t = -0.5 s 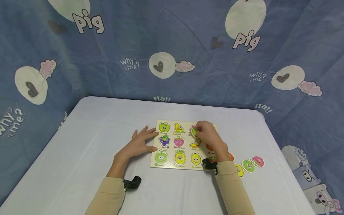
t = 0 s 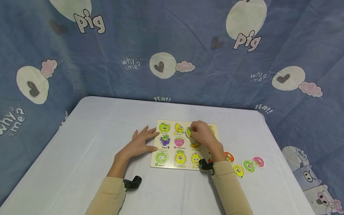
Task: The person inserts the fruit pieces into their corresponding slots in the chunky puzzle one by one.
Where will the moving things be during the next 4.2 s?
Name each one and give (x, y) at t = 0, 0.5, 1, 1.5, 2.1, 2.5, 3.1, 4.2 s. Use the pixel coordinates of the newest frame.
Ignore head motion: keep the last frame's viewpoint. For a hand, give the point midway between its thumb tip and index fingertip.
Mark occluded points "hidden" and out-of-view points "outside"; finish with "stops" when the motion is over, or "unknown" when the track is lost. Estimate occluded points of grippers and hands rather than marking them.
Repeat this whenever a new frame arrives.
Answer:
green apple puzzle piece: (190, 133) (184, 133) (180, 131) (175, 131) (169, 129) (167, 128) (165, 128) (163, 127)
right hand: (186, 131) (180, 131) (176, 130) (170, 130) (166, 128) (163, 127) (161, 127) (158, 126)

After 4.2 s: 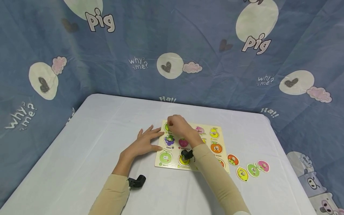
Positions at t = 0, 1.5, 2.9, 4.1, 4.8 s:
right hand: (164, 126) (166, 127) (179, 130) (198, 133) (208, 136)

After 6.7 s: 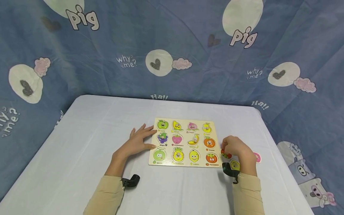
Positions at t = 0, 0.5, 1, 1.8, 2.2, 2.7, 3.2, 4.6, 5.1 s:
red-orange persimmon puzzle piece: (226, 154) (226, 154) (226, 154) (224, 154) (221, 154) (219, 155) (215, 157) (212, 158) (212, 157)
right hand: (218, 152) (220, 153) (218, 151) (218, 151) (216, 152) (216, 152) (211, 154) (207, 156) (207, 156)

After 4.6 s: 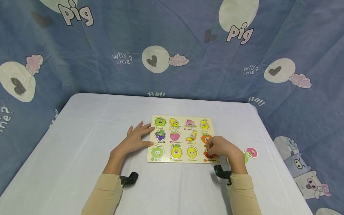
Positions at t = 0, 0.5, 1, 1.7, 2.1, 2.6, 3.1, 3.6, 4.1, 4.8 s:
right hand: (205, 152) (205, 153) (207, 152) (206, 150) (208, 145) (214, 139) (221, 139) (227, 138) (234, 140) (242, 148)

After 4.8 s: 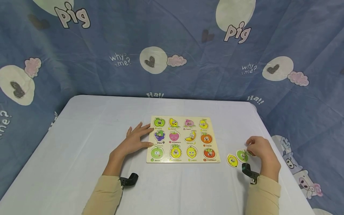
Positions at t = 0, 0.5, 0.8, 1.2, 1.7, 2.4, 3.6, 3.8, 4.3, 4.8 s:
pink strawberry puzzle piece: (251, 152) (251, 151) (251, 150) (249, 149) (244, 146) (236, 143) (219, 140) (217, 140) (212, 139) (207, 139)
right hand: (241, 147) (244, 150) (245, 150) (244, 149) (238, 145) (229, 142) (212, 138) (210, 138) (205, 137) (201, 137)

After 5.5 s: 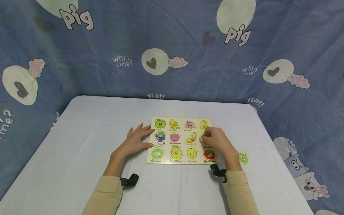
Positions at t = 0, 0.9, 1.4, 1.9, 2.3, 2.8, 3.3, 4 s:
pink strawberry puzzle piece: (204, 139) (198, 138) (195, 137) (193, 137) (190, 137) (187, 137) (184, 136) (179, 138)
right hand: (198, 138) (192, 137) (189, 136) (186, 135) (184, 135) (181, 135) (178, 135) (173, 136)

